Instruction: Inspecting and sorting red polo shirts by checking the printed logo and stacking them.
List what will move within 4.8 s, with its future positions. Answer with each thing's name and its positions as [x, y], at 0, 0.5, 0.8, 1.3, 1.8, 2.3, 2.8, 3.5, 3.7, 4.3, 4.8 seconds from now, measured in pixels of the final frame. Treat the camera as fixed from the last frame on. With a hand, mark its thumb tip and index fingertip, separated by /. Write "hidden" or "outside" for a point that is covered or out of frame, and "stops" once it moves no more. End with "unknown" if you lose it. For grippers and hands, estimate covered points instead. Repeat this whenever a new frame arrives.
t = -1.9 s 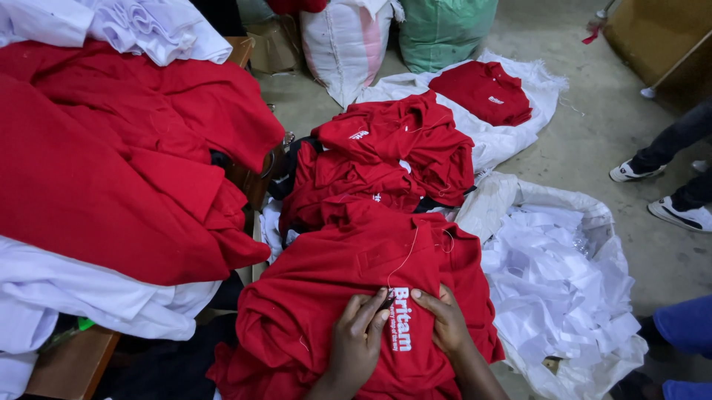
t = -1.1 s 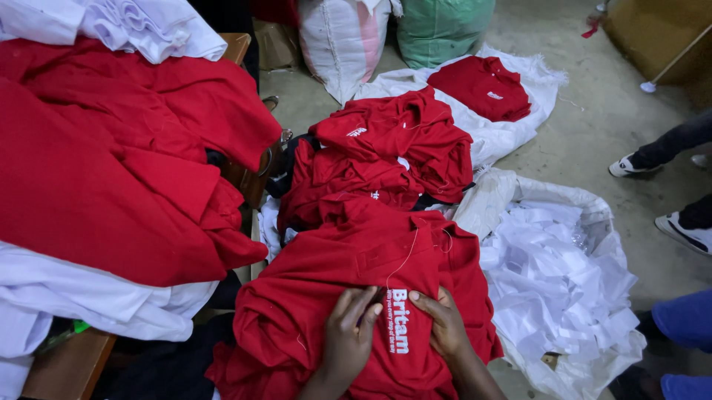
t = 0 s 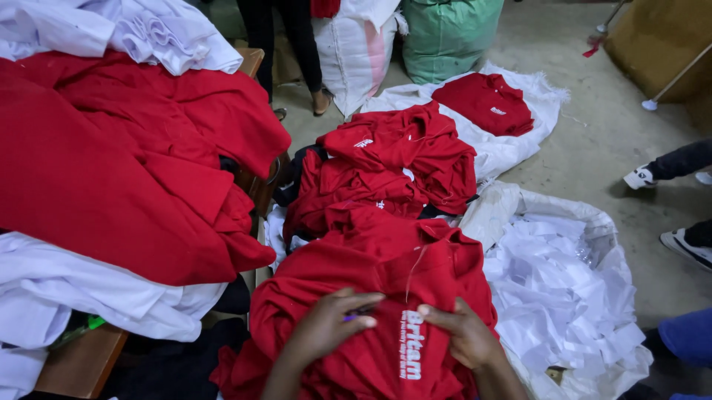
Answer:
purple-handled thread snips: [356, 314] [328, 314] [307, 313] [401, 325] [408, 328] [409, 336] [408, 337] [410, 330] [409, 327] [405, 330] [379, 295]
left hand: [375, 322]/[383, 295] [346, 330]/[348, 316] [318, 305]/[321, 278] [402, 337]/[396, 304] [409, 339]/[405, 308] [410, 345]/[407, 312] [410, 345]/[406, 311] [411, 339]/[405, 309] [412, 337]/[404, 308] [408, 334]/[404, 309] [387, 302]/[387, 275]
right hand: [418, 311]/[416, 303] [430, 352]/[410, 323] [429, 338]/[436, 317] [426, 339]/[428, 315] [423, 317]/[422, 314] [424, 304]/[426, 309] [425, 303]/[434, 291] [427, 309]/[427, 302] [426, 301]/[427, 303] [422, 304]/[430, 301] [414, 308]/[426, 331]

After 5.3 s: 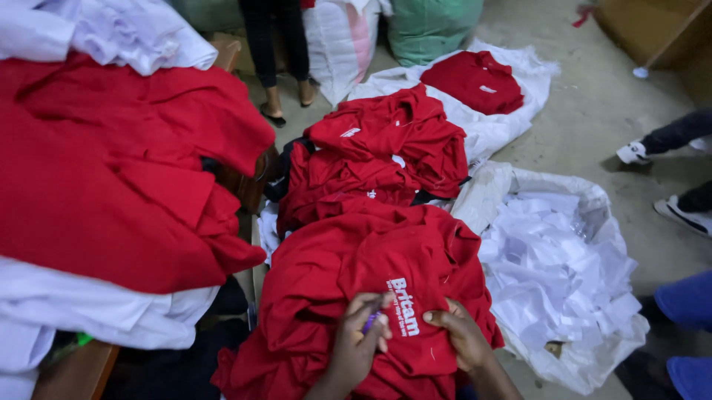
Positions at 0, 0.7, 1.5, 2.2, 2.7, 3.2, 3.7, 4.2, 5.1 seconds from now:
purple-handled thread snips: [372, 321] [385, 327] hidden hidden hidden hidden hidden hidden [382, 347]
left hand: [383, 315]/[393, 301] [394, 337]/[386, 304] [389, 328]/[387, 304] [390, 324]/[389, 304] [390, 324]/[390, 304] [395, 344]/[392, 318] [395, 343]/[394, 318] [397, 340]/[394, 315] [398, 350]/[396, 326]
right hand: [424, 318]/[414, 305] [409, 293]/[404, 295] [408, 298]/[403, 294] [409, 301]/[405, 294] [410, 300]/[406, 294] [409, 297]/[404, 293] [408, 297]/[404, 294] [405, 299]/[403, 299] [407, 299]/[409, 305]

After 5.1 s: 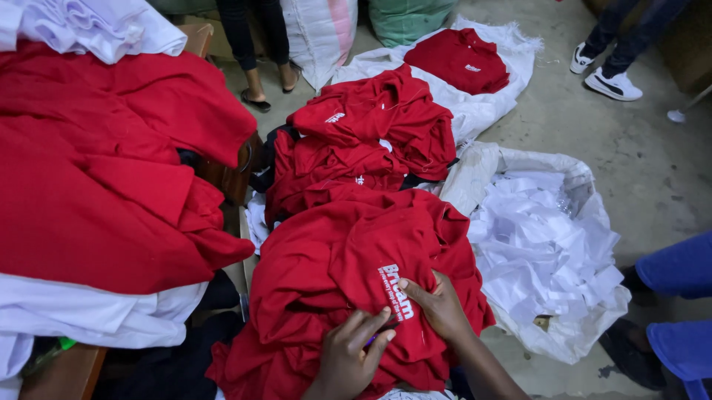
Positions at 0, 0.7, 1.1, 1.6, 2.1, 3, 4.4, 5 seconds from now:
red polo shirt with white logo: [360, 283] [357, 283] [355, 284] [355, 283] [356, 283] [358, 282] [356, 259] [366, 227]
left hand: [392, 333]/[389, 309] [393, 330]/[391, 308] [391, 331]/[390, 309] [393, 325]/[391, 308] [373, 351]/[375, 315] [380, 311]/[383, 290] [333, 246]/[340, 246] [353, 160]/[361, 154]
right hand: [399, 282]/[402, 288] [399, 282]/[412, 295] [398, 281]/[407, 295] [399, 281]/[412, 298] [415, 281]/[404, 276] [413, 285]/[403, 282] [387, 278]/[388, 248] [369, 230]/[368, 224]

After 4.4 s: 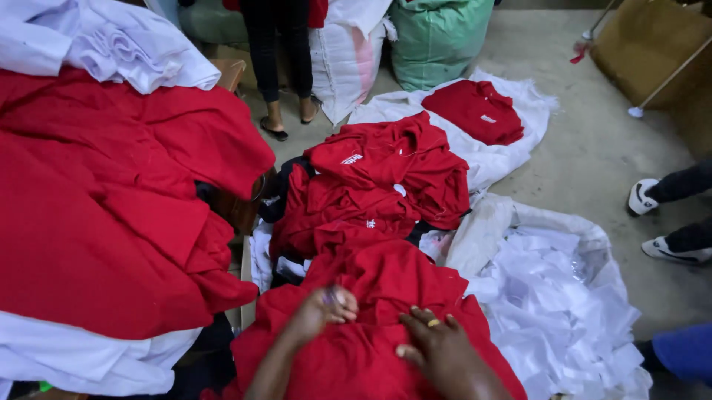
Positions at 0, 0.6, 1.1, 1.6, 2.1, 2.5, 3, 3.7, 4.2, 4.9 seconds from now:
red polo shirt with white logo: [373, 339] [383, 299] outside stops
red polo shirt with white logo: [343, 213] [351, 216] [366, 224] [349, 312] [367, 306] [366, 326] stops
purple-handled thread snips: hidden hidden [309, 300] [119, 323] outside [319, 394] [382, 385] outside [376, 399] [381, 392]
left hand: [341, 303]/[349, 304] [368, 208]/[377, 203] [339, 272]/[357, 267] [148, 274]/[160, 251] outside/[417, 378] [345, 388]/[336, 342] [383, 392]/[379, 366] outside/[382, 373] outside/[384, 372] [380, 399]/[384, 372]
right hand: [398, 350]/[401, 316] [381, 291]/[379, 282] [403, 218]/[398, 207] [423, 323]/[401, 311] [442, 353]/[438, 312] [417, 357]/[420, 324] [404, 390]/outside [406, 395]/outside [406, 393]/outside [404, 394]/outside

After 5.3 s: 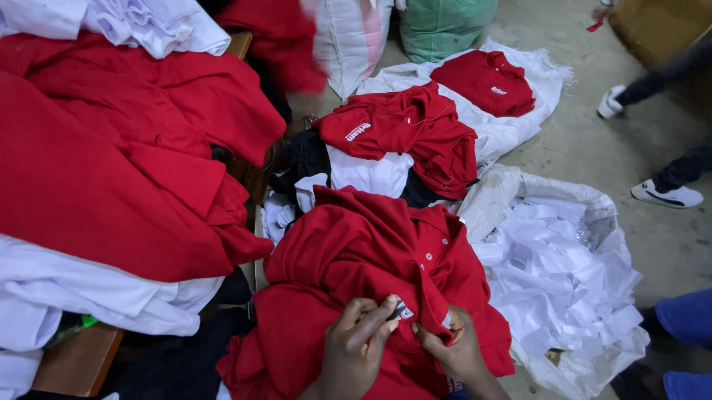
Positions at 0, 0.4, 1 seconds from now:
right hand: [412, 324]/[438, 340] [413, 325]/[437, 340] [418, 330]/[419, 337]

